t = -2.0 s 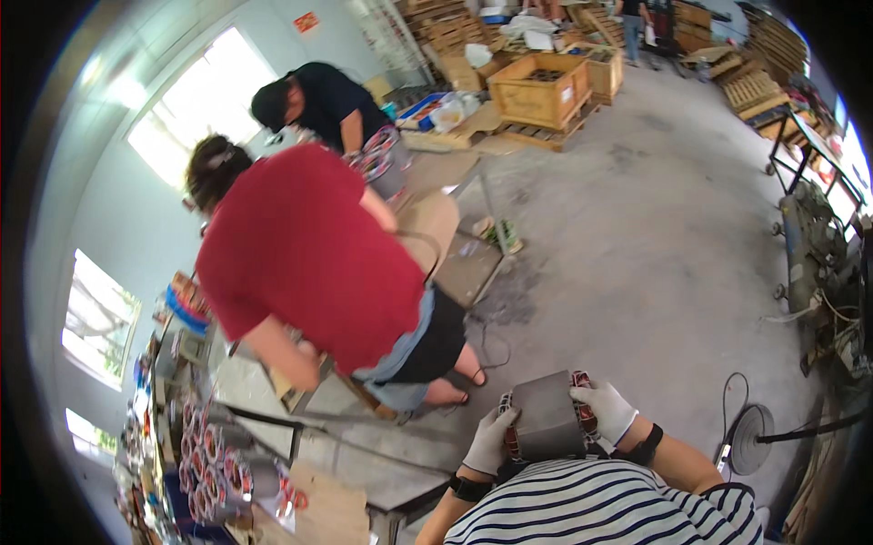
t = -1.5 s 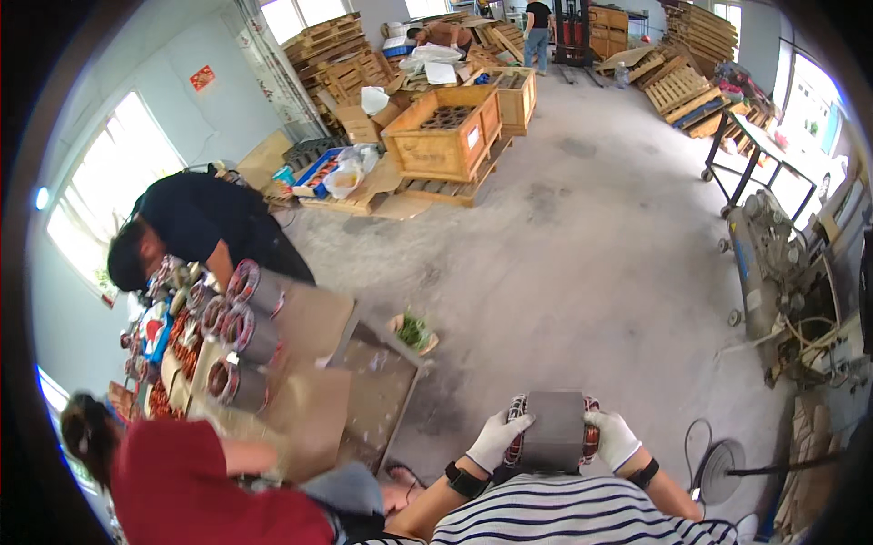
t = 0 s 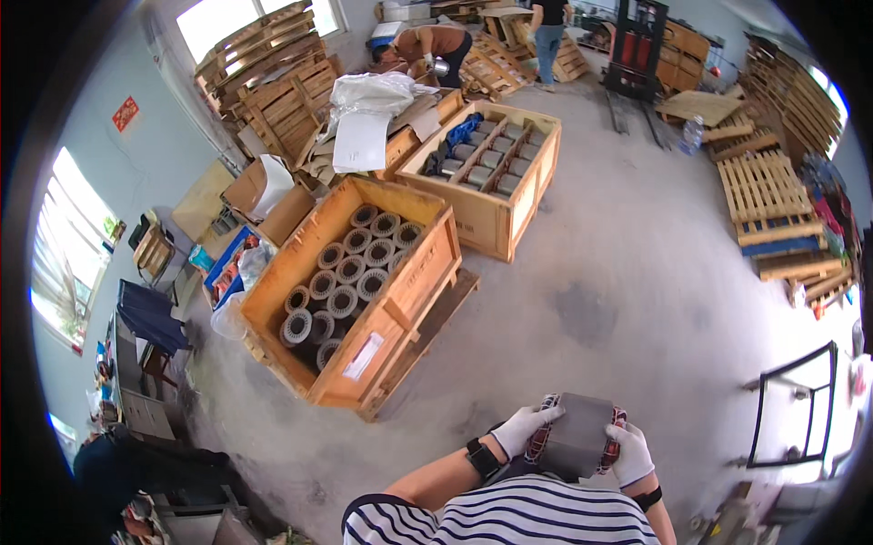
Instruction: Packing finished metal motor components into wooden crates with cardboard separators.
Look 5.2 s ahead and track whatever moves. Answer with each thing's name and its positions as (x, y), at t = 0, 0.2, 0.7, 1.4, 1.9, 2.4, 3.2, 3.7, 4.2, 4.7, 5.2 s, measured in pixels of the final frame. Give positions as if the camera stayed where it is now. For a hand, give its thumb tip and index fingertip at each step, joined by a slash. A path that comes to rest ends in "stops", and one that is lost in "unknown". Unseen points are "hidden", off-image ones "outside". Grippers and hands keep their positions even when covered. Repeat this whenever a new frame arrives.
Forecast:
wound metal motor stator: (576, 435) (603, 336) (642, 182) (618, 102) (576, 77) (524, 63) (473, 63) (447, 69) stops
left hand: (560, 411)/(564, 418) (584, 316)/(588, 329) (635, 173)/(634, 186) (611, 97)/(612, 106) (568, 75)/(571, 80) (518, 62)/(519, 66) (466, 63)/(469, 67) (442, 70)/(443, 74) stops
right hand: (610, 429)/(606, 425) (630, 324)/(630, 325) (661, 174)/(656, 176) (628, 96)/(626, 100) (581, 72)/(578, 75) (526, 58)/(524, 62) (473, 58)/(473, 62) (450, 63)/(450, 68) stops

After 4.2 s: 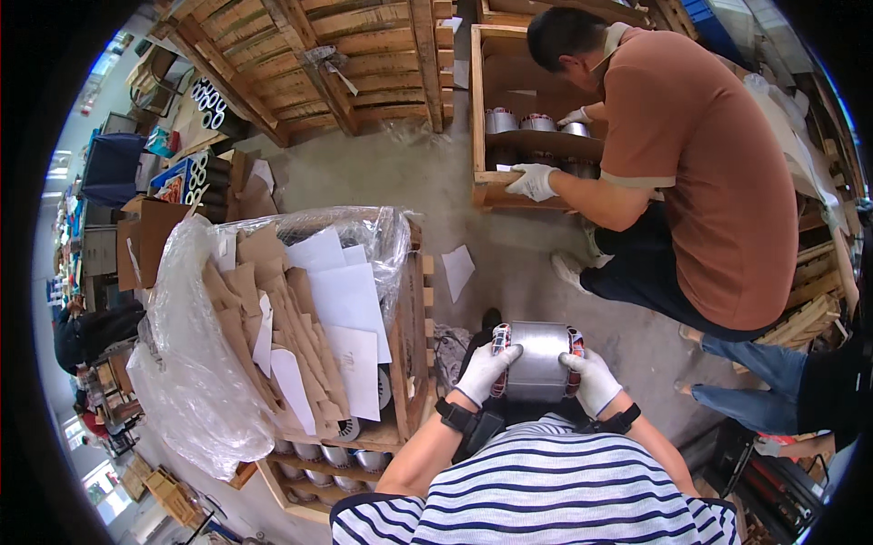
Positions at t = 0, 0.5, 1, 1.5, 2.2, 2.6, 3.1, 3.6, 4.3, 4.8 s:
wound metal motor stator: (536, 361) (537, 358) (534, 355) (604, 275) (640, 229) (676, 177) hidden hidden hidden hidden
left hand: (516, 348)/(517, 353) (515, 350)/(515, 350) (511, 342)/(512, 345) (563, 240)/(563, 249) (605, 183)/(604, 195) (644, 99)/(620, 93) (499, 431)/(492, 423) (523, 528)/(525, 522) outside outside
right hand: (564, 359)/(559, 351) (564, 356)/(559, 349) (561, 349)/(555, 345) (649, 288)/(642, 268) (700, 345)/(711, 304) (715, 492)/(717, 465) (619, 444)/(605, 435) outside outside outside

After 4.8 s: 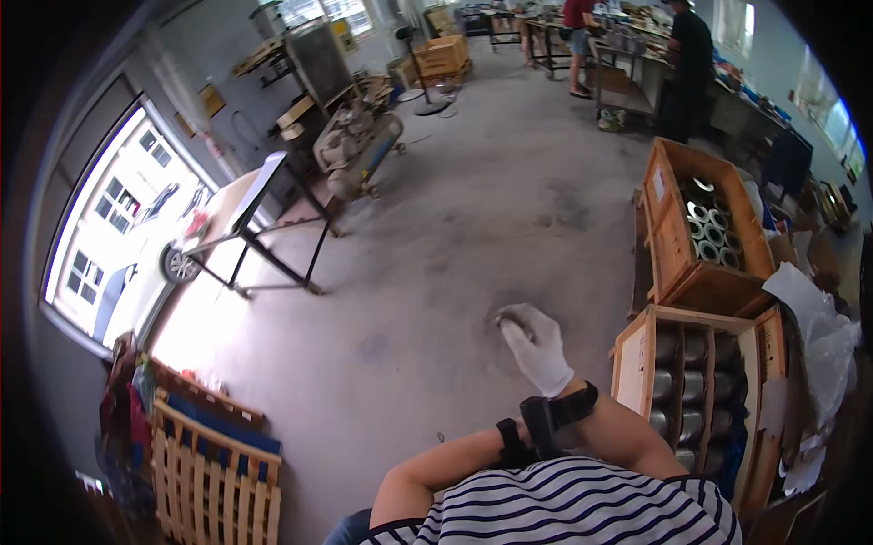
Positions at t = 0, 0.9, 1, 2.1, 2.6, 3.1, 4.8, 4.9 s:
left hand: (604, 423)/(615, 401) (551, 108)/(557, 91) (554, 101)/(559, 85) (583, 67)/(585, 71) (574, 83)/(572, 86) (614, 70)/(613, 72) (647, 50)/(651, 54) (646, 50)/(650, 54)
right hand: (509, 323)/(502, 318) (482, 56)/(472, 60) (491, 52)/(481, 55) (595, 58)/(595, 60) (629, 65)/(630, 69) (645, 68)/(646, 72) (658, 46)/(657, 50) (657, 47)/(657, 51)

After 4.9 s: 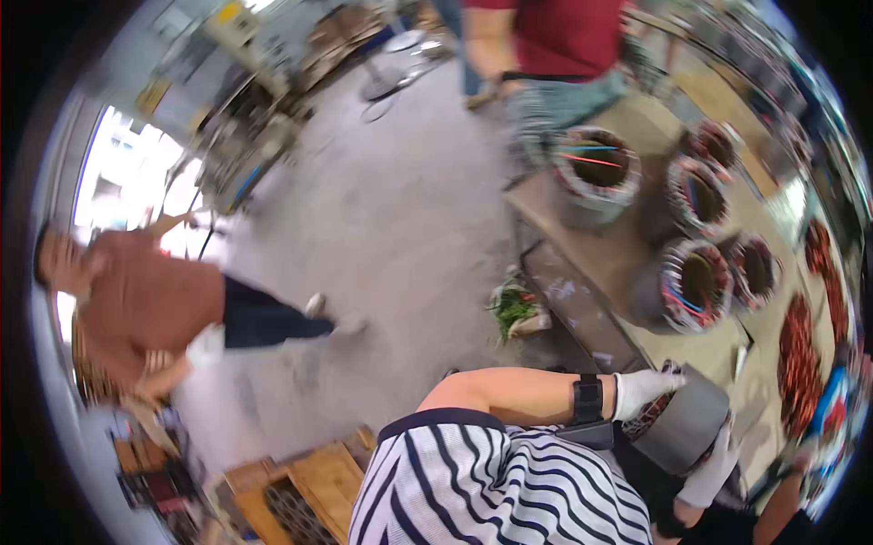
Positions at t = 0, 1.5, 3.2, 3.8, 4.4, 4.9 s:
wound metal motor stator: (677, 418) (203, 411) (162, 467) (181, 511) outside outside
left hand: (685, 375)/(682, 391) (208, 417)/(211, 411) (170, 471)/(171, 468) (185, 516)/(186, 511) outside outside
right hand: (728, 418)/(723, 406) (199, 393)/(205, 395) (160, 463)/(162, 464) (178, 508)/(180, 508) outside outside

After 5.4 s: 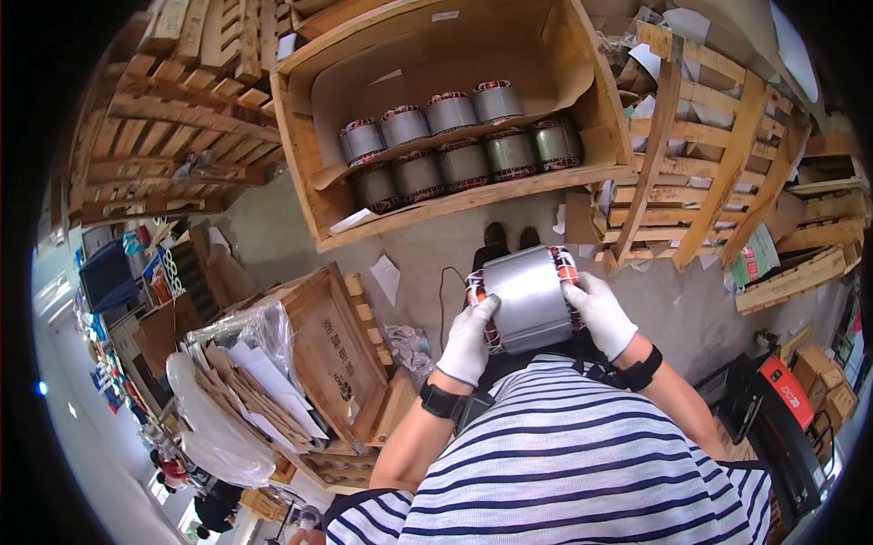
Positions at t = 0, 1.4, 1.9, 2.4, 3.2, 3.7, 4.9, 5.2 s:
wound metal motor stator: (527, 297) (540, 61) (543, 88) (545, 104) stops
large plain cardboard sheet: (757, 41) (757, 41) (757, 41) (757, 41) (757, 41) (757, 41) (600, 1) (529, 73)
left hand: (491, 298)/(502, 298) (529, 73)/(541, 75) (562, 102)/(563, 99) (556, 119)/(558, 117) (502, 150)/(498, 150) (475, 189)/(476, 192) outside/(611, 11) (438, 130)/(443, 135)
right hand: (563, 284)/(559, 287) (528, 39)/(540, 43) (524, 68)/(539, 70) (528, 86)/(537, 90) (614, 91)/(615, 95) (736, 63)/(730, 67) (768, 104)/(743, 84) (689, 120)/(676, 118)

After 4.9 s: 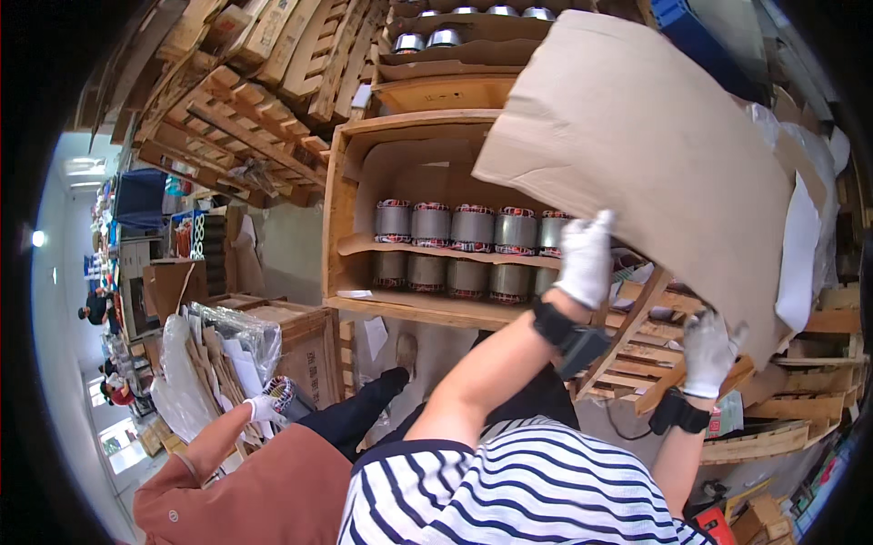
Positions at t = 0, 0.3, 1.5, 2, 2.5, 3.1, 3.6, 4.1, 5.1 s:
large plain cardboard sheet: (648, 163) (557, 222) (773, 249) (786, 134) (749, 276) (733, 345) (728, 326) (744, 267) (744, 267)
cardboard sheet with green printed side: hidden hidden hidden (821, 231) (821, 231) (785, 190) (793, 173) (791, 185) (448, 120)
left hand: (606, 210)/(613, 223) (439, 277)/(443, 280) (551, 224)/(565, 234) (827, 210)/(832, 222) (735, 402)/(733, 406) (749, 195)/(746, 174) (807, 149)/(809, 150) (788, 231)/(803, 233) (391, 153)/(395, 144)
right hand: (743, 323)/(724, 302) (660, 319)/(652, 312) (812, 348)/(817, 329) (643, 468)/(644, 454) (733, 389)/(726, 381) (689, 463)/(700, 456) (698, 440)/(700, 433) (761, 337)/(807, 340) (549, 146)/(572, 120)

